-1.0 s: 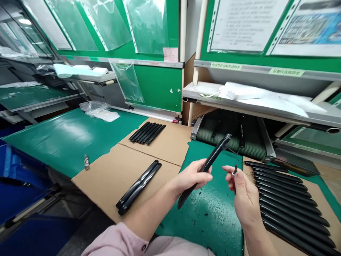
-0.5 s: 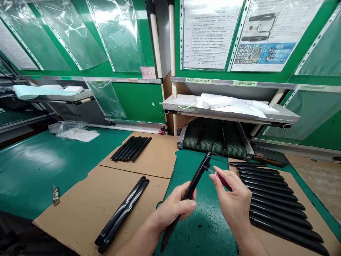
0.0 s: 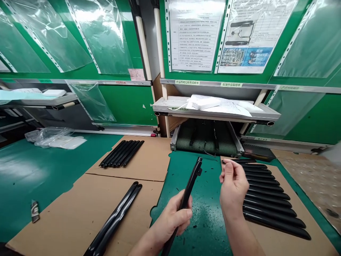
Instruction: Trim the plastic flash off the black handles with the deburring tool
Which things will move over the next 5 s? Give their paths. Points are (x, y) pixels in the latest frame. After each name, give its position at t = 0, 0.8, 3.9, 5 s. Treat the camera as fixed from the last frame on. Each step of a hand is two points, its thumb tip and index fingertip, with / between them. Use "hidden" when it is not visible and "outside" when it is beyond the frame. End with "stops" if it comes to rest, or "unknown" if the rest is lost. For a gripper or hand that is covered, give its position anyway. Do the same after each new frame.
black plastic handle: (184, 203) (153, 174) (173, 161) (171, 159)
pink-handled deburring knife: (224, 163) (193, 200) (250, 121) (206, 173)
white sponge block: (250, 107) (250, 107) (255, 98) (198, 160)
left hand: (193, 212)/(189, 209) (160, 173)/(168, 172) (173, 160)/(179, 159) (170, 154)/(181, 152)
right hand: (227, 166)/(222, 162) (186, 202)/(182, 195) (257, 90)/(246, 97) (195, 171)/(195, 153)

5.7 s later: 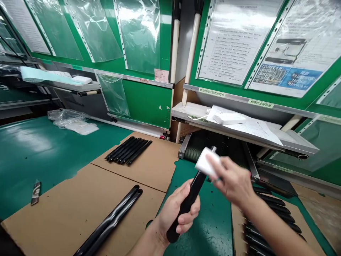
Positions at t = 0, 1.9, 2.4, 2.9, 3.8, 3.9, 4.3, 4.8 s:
black plastic handle: (191, 196) (143, 155) stops
pink-handled deburring knife: hidden hidden (274, 163) (246, 194) hidden hidden hidden (204, 253)
white sponge block: (209, 163) hidden (288, 134) stops
black plastic handle: hidden (229, 164) (229, 164) (237, 166) (143, 172) (134, 173) (97, 193) (143, 191)
branched black plastic runner: (216, 171) (216, 171) (216, 171) (223, 173) (220, 180) stops
left hand: (191, 183)/(201, 186) (149, 145)/(151, 146) (162, 149)/(164, 149) (222, 176)/(223, 176) (150, 178)/(145, 172) (143, 179)/(137, 173) (93, 183)/(104, 181) (138, 184)/(144, 187)

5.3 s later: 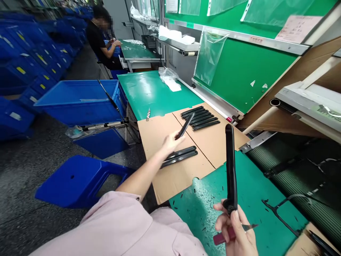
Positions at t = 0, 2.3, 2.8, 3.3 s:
pink-handled deburring knife: (232, 234) (338, 205) outside outside
black plastic handle: (183, 129) (168, 140) stops
black plastic handle: (231, 171) hidden (165, 136) (165, 136)
branched black plastic runner: (285, 204) hidden hidden (329, 208)
right hand: (232, 209)/(223, 202) (318, 192)/(316, 203) unknown

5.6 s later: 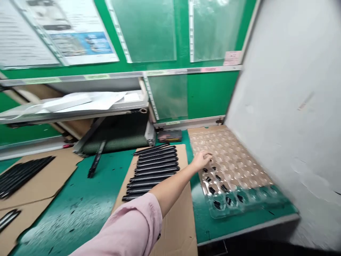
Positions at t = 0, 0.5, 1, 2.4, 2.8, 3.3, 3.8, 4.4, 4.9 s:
pink-handled deburring knife: hidden hidden hidden (61, 205) (108, 160) (79, 190) (11, 206) outside outside
black plastic handle: (97, 159) (100, 157) (91, 168) (43, 208) (31, 215) (26, 210) (7, 217) (6, 220) outside
left hand: (211, 158)/(213, 156) (94, 164)/(92, 161) (72, 169)/(80, 171) (11, 214)/(35, 203) outside/(16, 208) outside/(15, 198) outside outside outside

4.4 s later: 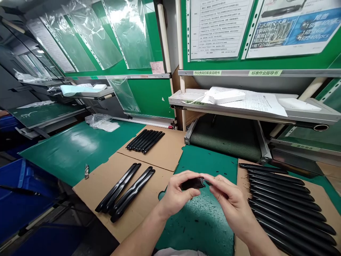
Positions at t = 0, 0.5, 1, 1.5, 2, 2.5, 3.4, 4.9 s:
pink-handled deburring knife: (218, 189) (214, 191) (215, 191) (220, 200) (207, 191) (214, 195) (209, 199) hidden
black plastic handle: (191, 184) (176, 173) (178, 173) (205, 181) (179, 160) (187, 165) (183, 164) (176, 161)
left hand: (202, 192)/(203, 179) (189, 176)/(192, 173) (192, 180)/(196, 176) (204, 185)/(201, 170) (183, 150)/(184, 148) (196, 156)/(191, 153) (190, 152)/(186, 152) (176, 152)/(179, 150)
right hand: (212, 185)/(202, 173) (208, 190)/(201, 172) (212, 187)/(203, 172) (208, 189)/(206, 183) (200, 192)/(194, 189) (186, 211)/(200, 198) (188, 202)/(200, 205) unknown

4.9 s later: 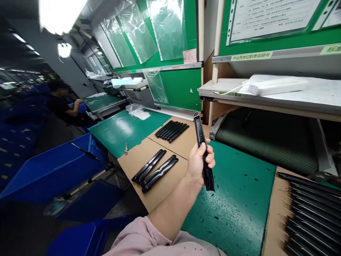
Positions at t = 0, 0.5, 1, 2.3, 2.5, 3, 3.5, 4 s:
pink-handled deburring knife: hidden hidden hidden (253, 189) (252, 205) (252, 188) (230, 221) (257, 205)
black plastic handle: (204, 152) (197, 150) (200, 151) (222, 165) (216, 159) (229, 172) (217, 156) (221, 160)
left hand: (205, 143)/(208, 142) (199, 143)/(204, 143) (202, 141)/(205, 145) (227, 153)/(227, 165) (221, 147)/(222, 158) (233, 159)/(232, 171) (222, 149)/(222, 158) (217, 148)/(233, 148)

